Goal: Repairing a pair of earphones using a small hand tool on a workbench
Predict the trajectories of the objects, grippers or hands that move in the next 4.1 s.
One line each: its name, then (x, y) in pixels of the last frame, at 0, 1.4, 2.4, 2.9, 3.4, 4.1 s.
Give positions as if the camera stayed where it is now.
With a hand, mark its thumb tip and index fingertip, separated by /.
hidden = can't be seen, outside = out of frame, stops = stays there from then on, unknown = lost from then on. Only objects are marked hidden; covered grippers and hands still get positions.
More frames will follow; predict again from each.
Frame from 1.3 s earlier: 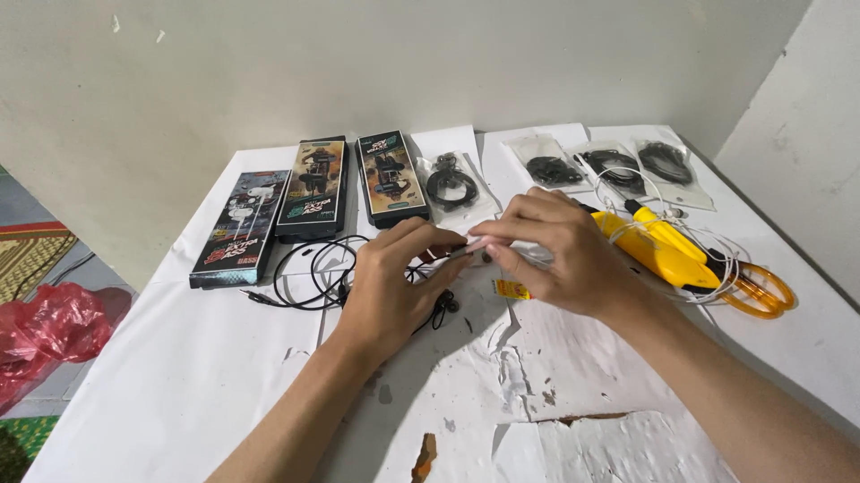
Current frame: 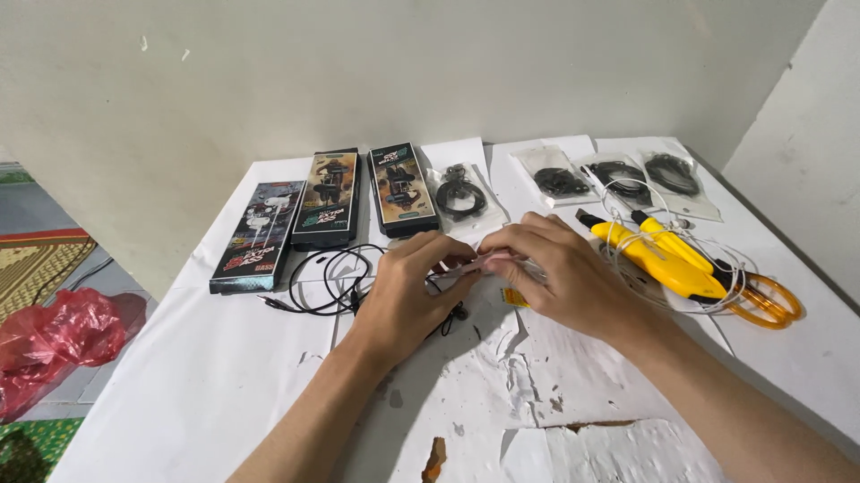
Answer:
pink craft knife: (496, 259) (503, 259) (500, 257) (502, 257) (514, 249) (520, 243)
left hand: (474, 271)/(475, 256) (474, 279)/(479, 258) (475, 280)/(479, 252) (477, 282)/(480, 256) (472, 280)/(480, 250) (470, 274)/(468, 234)
right hand: (491, 258)/(477, 247) (492, 258)/(487, 261) (495, 253)/(495, 260) (493, 257)/(494, 263) (504, 247)/(498, 252) (508, 235)/(502, 244)

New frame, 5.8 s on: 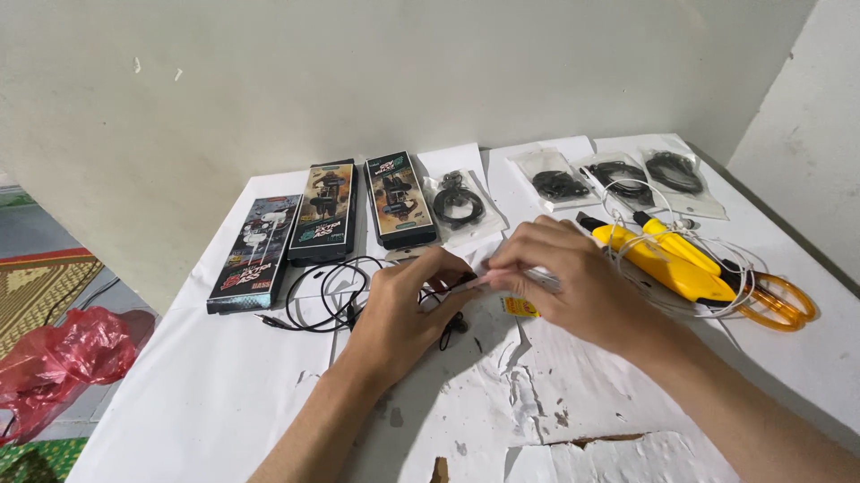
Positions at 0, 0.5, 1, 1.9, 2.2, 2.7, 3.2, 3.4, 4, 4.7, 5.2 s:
black wired earphones: (352, 297) (353, 296) (355, 294) (348, 298) (334, 299) (353, 298) stops
left hand: (475, 294)/(471, 274) (471, 285)/(476, 264) (468, 287)/(474, 234) (466, 294)/(476, 252) (458, 296)/(464, 264) (471, 290)/(476, 264) (469, 294)/(478, 263) (467, 292)/(476, 262) (467, 291)/(477, 268) (472, 288)/(482, 265) (472, 276)/(478, 263)
right hand: (486, 278)/(488, 279) (494, 262)/(495, 273) (486, 269)/(488, 272) (482, 277)/(473, 272) (474, 273)/(463, 264) (492, 277)/(486, 277) (492, 276)/(487, 277) (495, 274)/(490, 275) (497, 270)/(491, 272) (498, 261)/(495, 274) (506, 262)/(511, 283)

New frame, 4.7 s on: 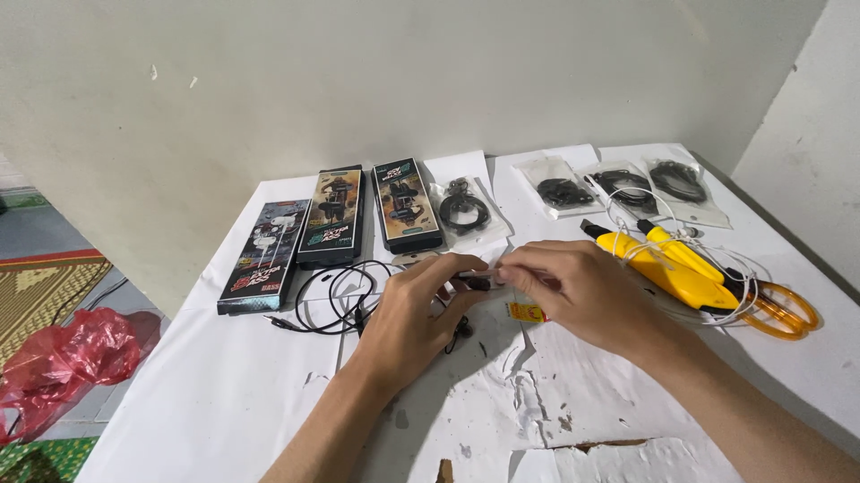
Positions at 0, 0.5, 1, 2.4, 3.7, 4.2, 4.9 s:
left hand: (477, 292)/(487, 270) (476, 281)/(483, 268) (479, 284)/(485, 269) (487, 287)/(484, 272) (474, 283)/(474, 268) (472, 300)/(462, 284) (472, 287)/(463, 275)
right hand: (502, 266)/(499, 279) (510, 267)/(515, 288) (507, 263)/(513, 295) (504, 267)/(511, 291) (506, 268)/(507, 290) (519, 251)/(517, 269) (501, 271)/(495, 270)

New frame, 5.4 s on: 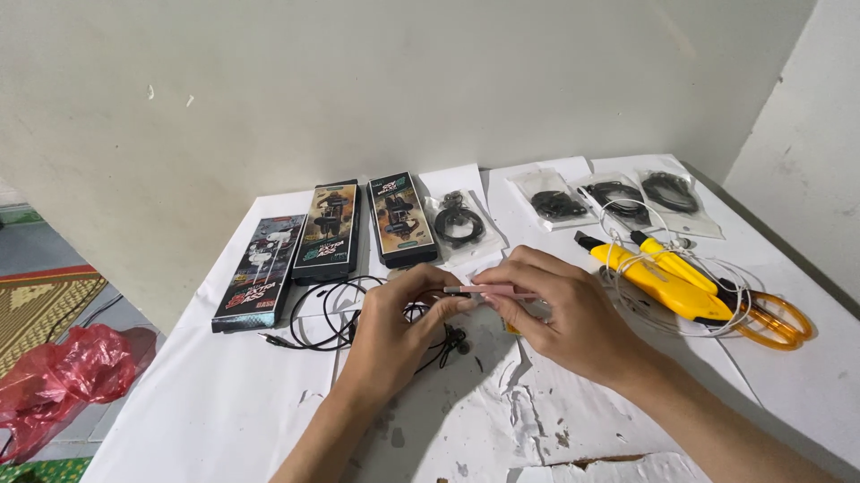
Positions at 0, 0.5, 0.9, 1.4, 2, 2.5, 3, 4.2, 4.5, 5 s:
left hand: (471, 301)/(463, 296) (463, 309)/(466, 291) (472, 314)/(467, 295) (469, 312)/(460, 292) (468, 311)/(462, 294) (467, 322)/(470, 289) (465, 318)/(471, 290) stops

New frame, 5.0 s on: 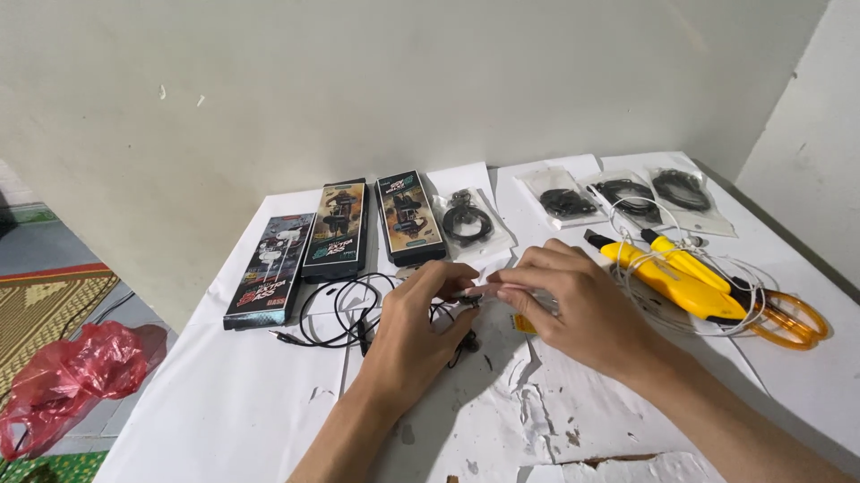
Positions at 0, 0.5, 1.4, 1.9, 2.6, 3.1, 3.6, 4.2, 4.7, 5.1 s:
right hand: (500, 294)/(489, 274) (500, 291)/(495, 283) (504, 287)/(502, 294) (505, 288)/(501, 293) (504, 287)/(500, 294) (502, 288)/(501, 294) (508, 286)/(503, 290) (511, 284)/(504, 290) (504, 292)/(497, 295) (502, 290)/(491, 290)

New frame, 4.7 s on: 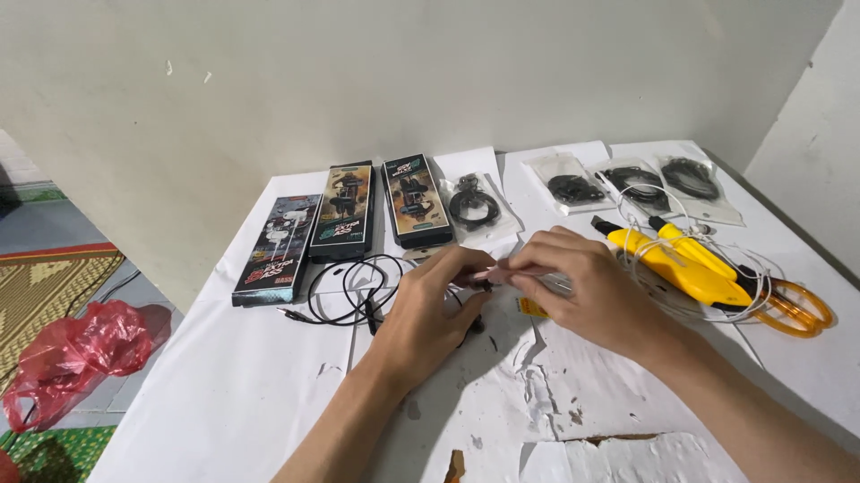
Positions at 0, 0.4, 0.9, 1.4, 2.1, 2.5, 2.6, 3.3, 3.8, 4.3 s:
pink craft knife: (515, 272) (517, 273) (517, 273) (522, 273) (524, 277) (521, 278) (521, 277) (521, 275) (521, 255) (517, 259)
black wired earphones: (371, 294) (372, 294) (368, 295) (371, 296) (372, 298) (372, 294) (370, 296) (374, 295) (377, 306) (411, 311)
left hand: (487, 295)/(494, 268) (481, 295)/(489, 264) (481, 300)/(492, 270) (477, 296)/(489, 263) (483, 300)/(497, 267) (482, 307)/(499, 265) (482, 307)/(500, 268) (484, 303)/(499, 270) (425, 254)/(435, 240) (408, 248)/(412, 238)
right hand: (513, 274)/(507, 277) (512, 272)/(501, 272) (514, 276)/(501, 273) (518, 279)/(507, 272) (522, 281)/(509, 276) (520, 283)/(506, 283) (520, 282)/(506, 282) (521, 280)/(497, 271) (520, 261)/(502, 251) (513, 267)/(497, 255)

